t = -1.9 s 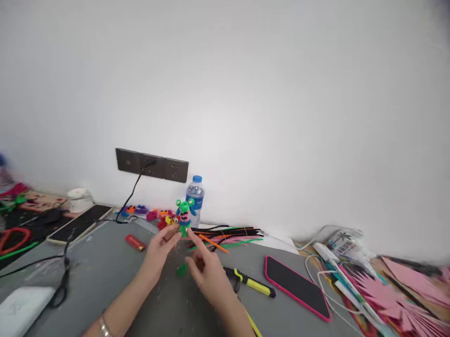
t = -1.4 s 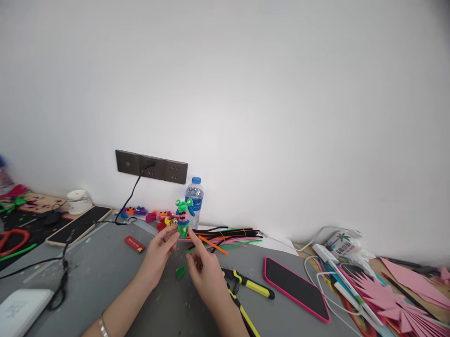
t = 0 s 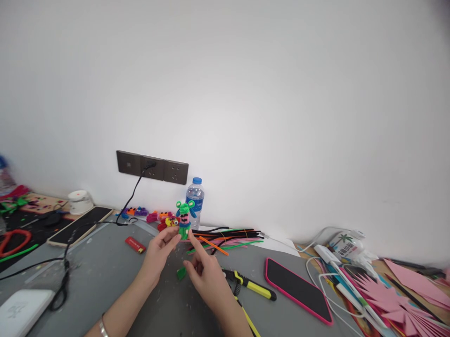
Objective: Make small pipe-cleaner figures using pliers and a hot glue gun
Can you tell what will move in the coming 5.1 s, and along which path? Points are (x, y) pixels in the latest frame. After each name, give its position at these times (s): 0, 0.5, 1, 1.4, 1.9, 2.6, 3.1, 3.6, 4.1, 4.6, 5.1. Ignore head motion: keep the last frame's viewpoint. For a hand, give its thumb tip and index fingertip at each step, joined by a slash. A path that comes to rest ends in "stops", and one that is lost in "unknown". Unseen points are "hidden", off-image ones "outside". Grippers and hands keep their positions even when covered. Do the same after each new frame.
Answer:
right hand: (188, 265)/(190, 232) (188, 264)/(189, 231) (188, 264)/(190, 231) (186, 265)/(190, 231) (186, 265)/(191, 231) (185, 265)/(191, 231) (187, 264)/(192, 229) (191, 257)/(192, 228) (189, 261)/(188, 231) (189, 262)/(188, 232) (198, 252)/(199, 226)

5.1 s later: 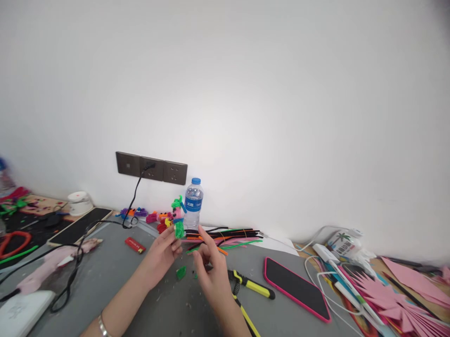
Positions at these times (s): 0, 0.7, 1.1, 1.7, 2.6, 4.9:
green, pink and blue pipe-cleaner figure: (179, 216) (182, 220) (182, 222) (186, 222) (206, 242) (198, 226)
left hand: (178, 231)/(177, 231) (181, 236)/(179, 232) (183, 236)/(177, 236) (181, 234)/(180, 232) (193, 250)/(193, 246) (184, 236)/(184, 236)
right hand: (197, 252)/(198, 226) (189, 260)/(187, 232) (190, 259)/(189, 231) (203, 243)/(203, 227) (213, 236)/(214, 224) (136, 272)/(130, 245)

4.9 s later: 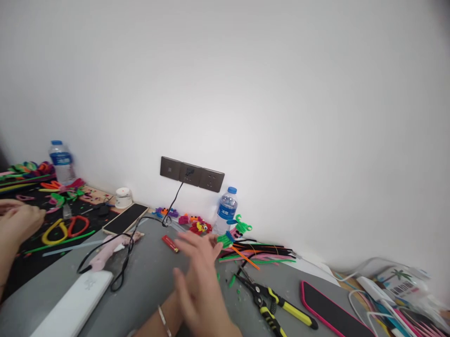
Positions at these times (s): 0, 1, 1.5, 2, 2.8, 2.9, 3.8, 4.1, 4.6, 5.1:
green, pink and blue pipe-cleaner figure: (234, 233) (233, 232) (241, 240) (233, 227) (225, 230) stops
pink hot glue gun: (112, 247) (117, 240) (124, 225) (216, 223) (255, 258) (252, 259) (250, 260) (254, 258) (248, 260) (254, 260)
left hand: (221, 241)/(219, 241) (223, 240)/(222, 245) (228, 247)/(228, 249) (215, 242)/(216, 238) (212, 238)/(211, 236) stops
right hand: (190, 268)/(187, 243) (85, 260)/(94, 258) (111, 243)/(127, 228) (217, 245)/(210, 239) (251, 266)/(235, 270) (249, 265)/(234, 271) (246, 264)/(235, 275) (249, 265)/(237, 275) (243, 267)/(235, 278) (249, 265)/(242, 281)

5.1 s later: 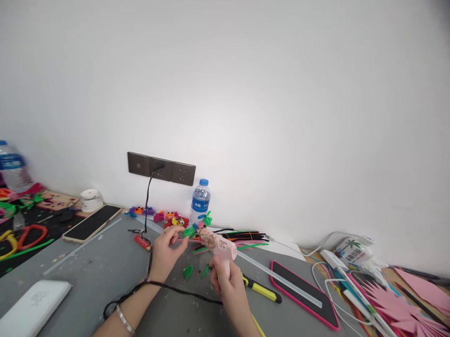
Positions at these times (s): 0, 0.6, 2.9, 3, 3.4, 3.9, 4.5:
pink hot glue gun: (222, 250) (217, 253) hidden (91, 241) (89, 244) (87, 251) (87, 251)

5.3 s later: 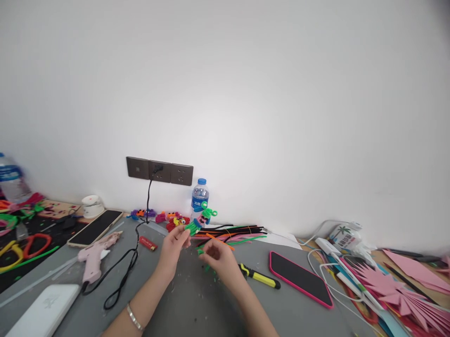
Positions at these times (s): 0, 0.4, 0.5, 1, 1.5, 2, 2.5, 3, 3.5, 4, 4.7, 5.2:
green, pink and blue pipe-cleaner figure: (200, 220) (197, 215) (197, 215) (205, 224) (206, 228) (207, 229) (208, 230) (208, 231) (205, 228) (203, 220) (215, 233) (225, 232)
small green pipe-cleaner piece: (200, 251) (212, 237) (213, 236) (217, 234) (202, 240) (202, 240) (202, 240) (202, 240) (201, 237) (197, 233) (207, 242) (215, 243)
left hand: (191, 229)/(189, 234) (192, 229)/(189, 237) (192, 230)/(189, 237) (195, 236)/(192, 236) (192, 240)/(194, 235) (190, 239)/(194, 235) (192, 240)/(196, 236) (193, 240)/(197, 238) (191, 238)/(193, 237) (193, 231)/(188, 242) (203, 238)/(203, 246) (206, 248)/(207, 237)
right hand: (199, 255)/(204, 255) (215, 237)/(215, 244) (215, 236)/(216, 243) (219, 233)/(222, 243) (206, 241)/(208, 251) (207, 240)/(204, 247) (207, 239)/(206, 248) (208, 240)/(207, 249) (210, 237)/(211, 251) (221, 231)/(219, 237) (217, 236)/(214, 233) (227, 235)/(224, 230)

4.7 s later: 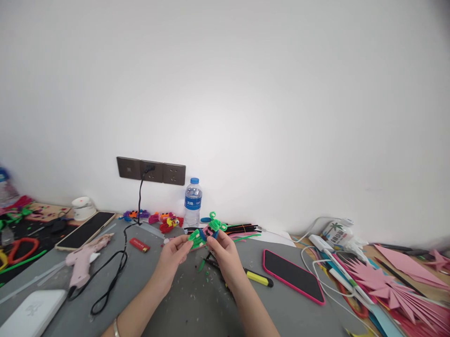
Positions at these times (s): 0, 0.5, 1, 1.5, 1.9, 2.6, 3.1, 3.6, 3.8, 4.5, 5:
green, pink and blue pipe-cleaner figure: (207, 232) (217, 231) (211, 237) (208, 236) stops
small green pipe-cleaner piece: (198, 242) (207, 243) (202, 245) (201, 247) (201, 247) (200, 250) stops
left hand: (195, 238)/(195, 246) (198, 248)/(199, 237) (193, 245)/(195, 241) (193, 245)/(197, 241) (194, 246)/(196, 243) (193, 245)/(197, 246) (193, 246)/(197, 246) (194, 250)/(197, 249) (193, 248)/(198, 248) (195, 251)/(198, 248) (197, 259)/(196, 247)
right hand: (209, 236)/(206, 233) (218, 234)/(216, 230) (211, 237)/(210, 236) stops

